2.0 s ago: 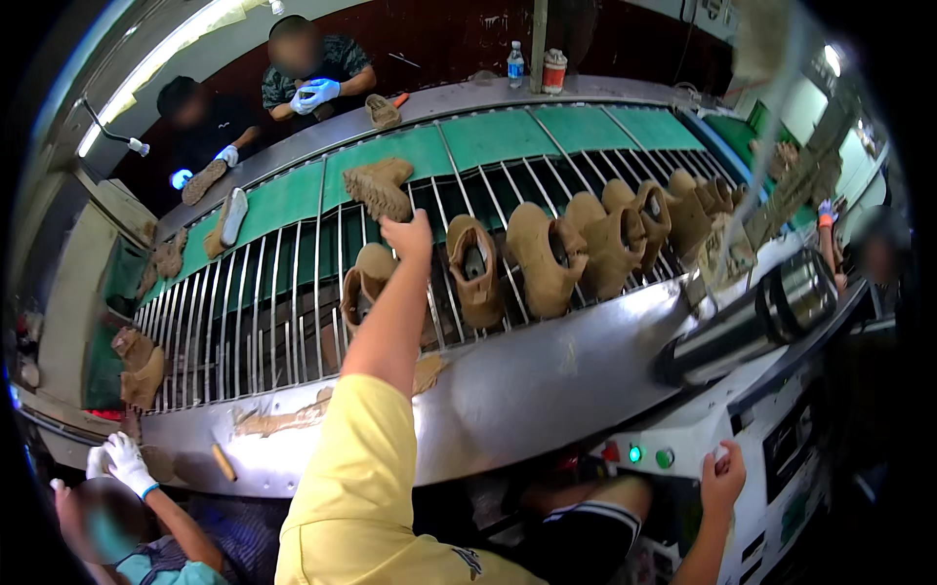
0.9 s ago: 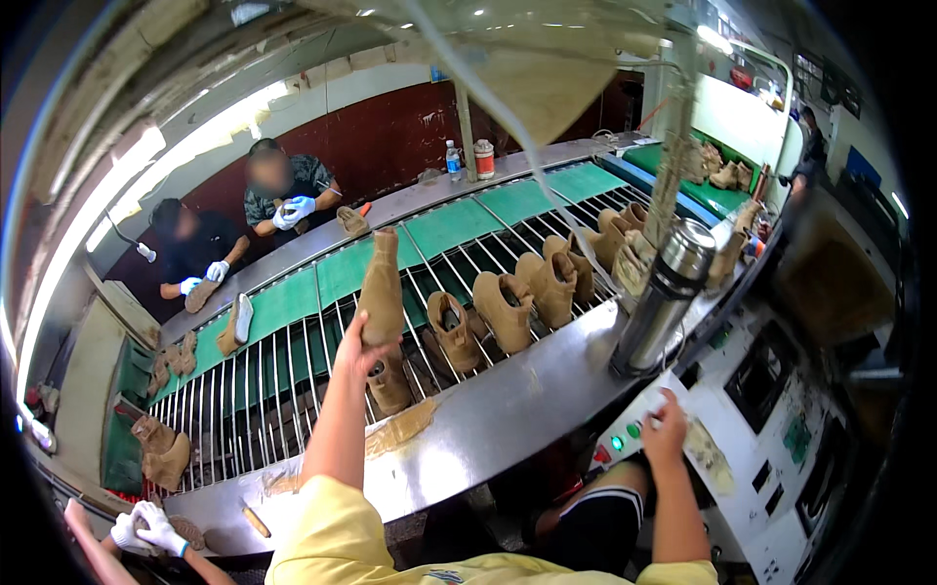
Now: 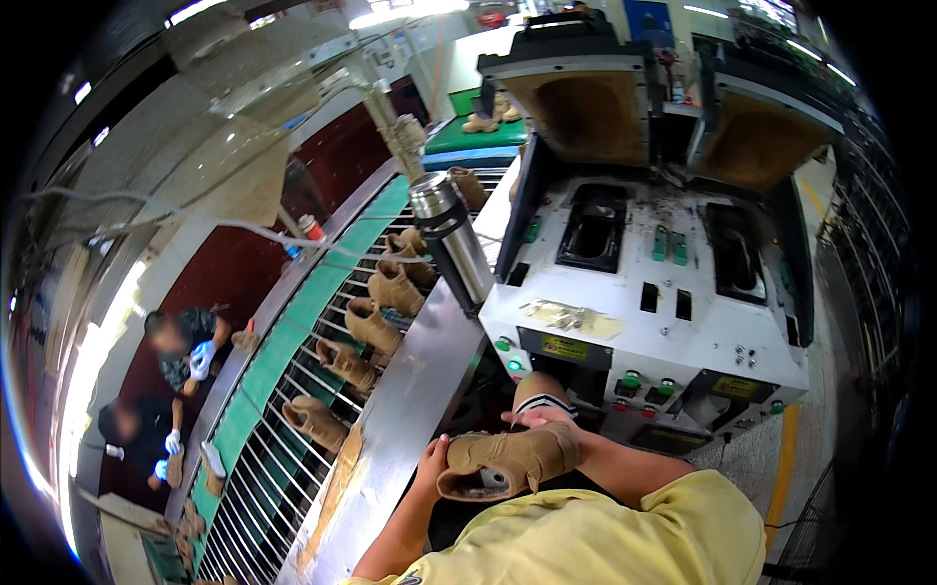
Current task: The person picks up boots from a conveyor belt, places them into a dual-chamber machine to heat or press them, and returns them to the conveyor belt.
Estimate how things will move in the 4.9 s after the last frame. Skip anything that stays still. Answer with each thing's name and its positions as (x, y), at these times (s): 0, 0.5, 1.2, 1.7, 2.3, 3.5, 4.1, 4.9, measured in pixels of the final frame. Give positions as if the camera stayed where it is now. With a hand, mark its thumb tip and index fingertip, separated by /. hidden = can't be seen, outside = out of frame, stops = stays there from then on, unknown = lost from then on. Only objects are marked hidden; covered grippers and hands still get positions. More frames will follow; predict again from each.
tan suede boot: (508, 461) (580, 417) (627, 361) (745, 265) (750, 242) (750, 239) (750, 239) hidden
left hand: (443, 436)/(456, 441) (489, 394)/(494, 396) (577, 401)/(577, 383) (539, 368)/(541, 366) (403, 431)/(404, 435) (646, 420)/(648, 414) (669, 399)/(671, 400) (355, 514)/(340, 516)
right hand: (524, 413)/(502, 422) (610, 398)/(570, 405) (650, 366)/(665, 313) (758, 267)/(790, 230) (738, 220)/(762, 203) (789, 400)/(783, 407) (796, 410)/(787, 408) (589, 472)/(594, 467)

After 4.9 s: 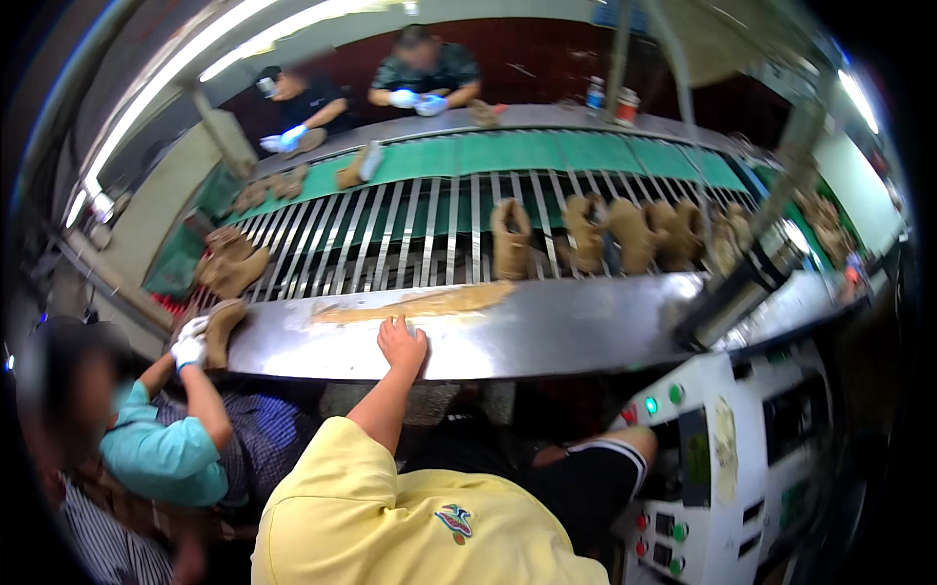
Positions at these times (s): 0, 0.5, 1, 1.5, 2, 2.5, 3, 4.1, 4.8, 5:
left hand: (419, 331)/(405, 319) (410, 332)/(386, 323) stops
right hand: (568, 512)/(572, 512) (398, 333)/(378, 335) (408, 322)/(384, 316) (407, 317)/(383, 312) (406, 314)/(378, 304) (399, 317)/(377, 311) (405, 319)/(376, 310) (489, 406)/(474, 410) (534, 432)/(529, 430) (587, 439)/(586, 437)

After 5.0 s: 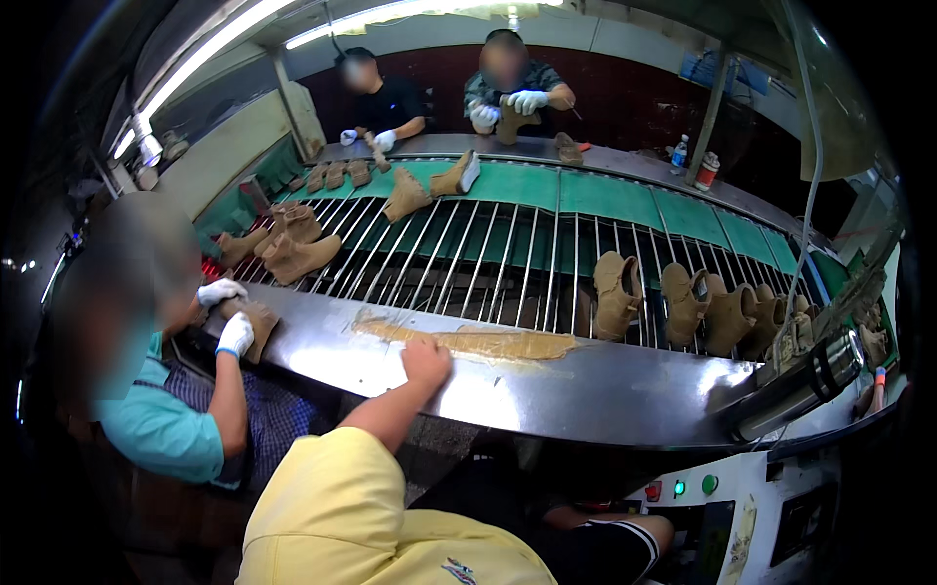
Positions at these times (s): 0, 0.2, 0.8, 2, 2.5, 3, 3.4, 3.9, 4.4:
tan suede boot: (406, 195) (406, 195) (406, 195) (583, 372) (753, 579) (762, 574) hidden (808, 553) (823, 539)
left hand: (445, 348)/(432, 346) (417, 293)/(414, 295) (444, 225)/(439, 228) (566, 303)/(551, 312) (675, 561)/(669, 548) (697, 534)/(707, 522) (610, 411)/(606, 420) (576, 407)/(575, 417) (579, 398)/(576, 412)
right hand: (610, 521)/(609, 518) (642, 550)/(645, 547) (583, 405)/(586, 402) (605, 418)/(549, 404) (714, 580)/(715, 535) outside/(793, 573) unknown

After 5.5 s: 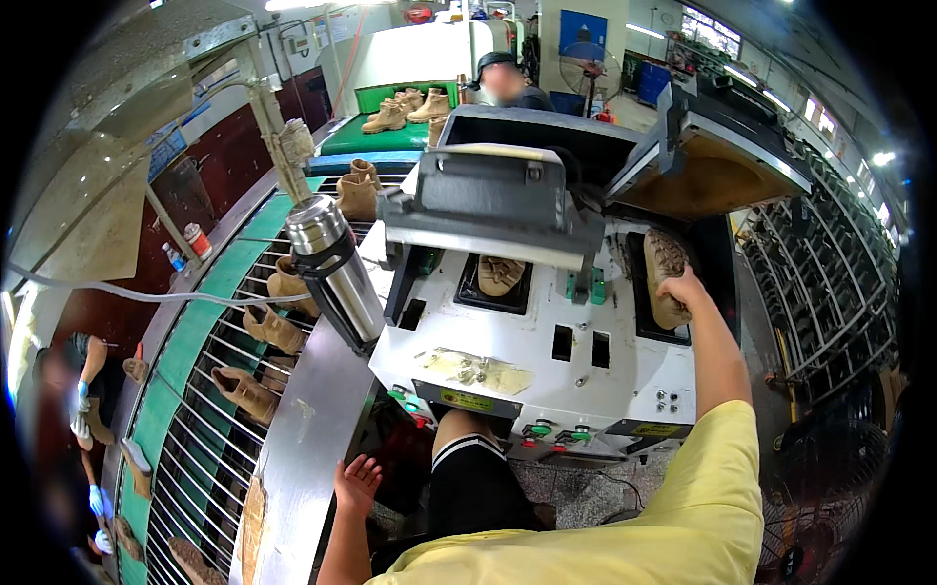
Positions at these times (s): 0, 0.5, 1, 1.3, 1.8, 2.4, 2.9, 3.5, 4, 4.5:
tan suede boot: (666, 278) (685, 302) (302, 466) (217, 487) (219, 441) (229, 431) stops
tan suede boot: (195, 562) (195, 562) (195, 562) (195, 562) (195, 562) (211, 562) (205, 546) (275, 523) (559, 456) (707, 287)
left hand: (339, 461)/(364, 456) (396, 463)/(412, 447) (300, 520)/(307, 478) (222, 501)/(227, 491) (248, 448)/(231, 455) outside (181, 539)/(186, 547) (228, 533)/(246, 526) (449, 492)/(457, 489) (308, 472)/(311, 477)
right hand: (662, 290)/(687, 263) (709, 348)/(731, 307) (367, 513)/(347, 464) (401, 499)/(395, 486) (480, 479)/(479, 477) (474, 478)/(473, 477) (465, 481)/(465, 481) (375, 506)/(359, 469) (564, 464)/(566, 413) (696, 263)/(731, 237)

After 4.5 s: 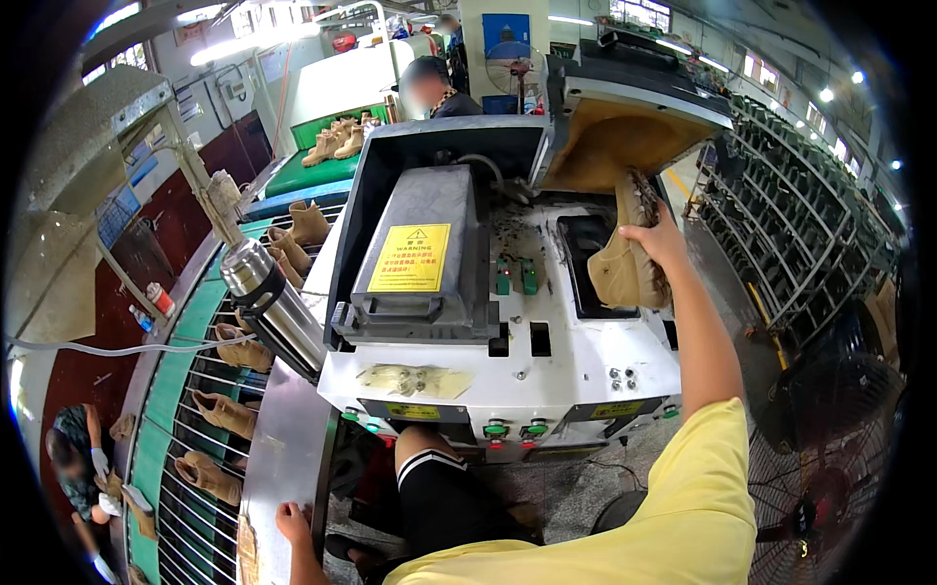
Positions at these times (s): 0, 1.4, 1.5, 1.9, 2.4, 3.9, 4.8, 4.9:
tan suede boot: hidden hidden hidden hidden (418, 260) (227, 553) (198, 517) (197, 505)
tan suede boot: (630, 252) (578, 263) (578, 263) (578, 263) hidden hidden hidden hidden
left hand: (290, 504)/(295, 508) (545, 438)/(550, 435) (518, 452)/(522, 450) (296, 485)/(302, 488) (277, 526)/(282, 534) (242, 584)/(237, 567) (227, 540)/(214, 546) (252, 572)/(238, 575)
right hand: (626, 231)/(661, 198) (673, 412)/(665, 423) (654, 429)/(649, 441) (474, 474)/(486, 477) (411, 300)/(435, 261) (352, 514)/(343, 499) (528, 496)/(536, 495) (524, 500)/(531, 500)

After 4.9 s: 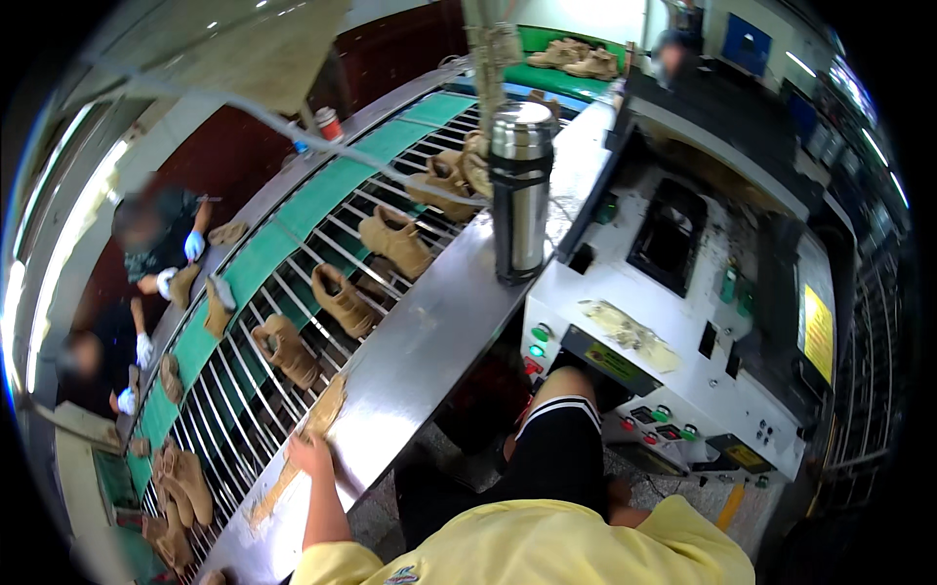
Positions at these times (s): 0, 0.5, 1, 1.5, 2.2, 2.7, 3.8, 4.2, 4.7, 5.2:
tan suede boot: hidden (190, 344) (190, 344) (190, 344) (190, 344) (189, 335) (441, 504) (497, 495) (508, 454) (491, 414)
left hand: (311, 428)/(292, 424) (319, 442)/(307, 440) (322, 442)/(309, 439) (314, 436)/(302, 434) (218, 339)/(197, 363) (210, 342)/(195, 359) (396, 534)/(407, 508) (406, 452)/(420, 449) (404, 501)/(417, 494) (438, 446)/(435, 434)
right hand: (601, 481)/(605, 483) (597, 478)/(605, 481) (606, 470)/(612, 473) (625, 447)/(627, 451) (420, 418)/(419, 412) (412, 410)/(412, 406) (454, 454)/(421, 466) (528, 450)/(499, 472) (570, 428)/(512, 409) (558, 460)/(554, 336)

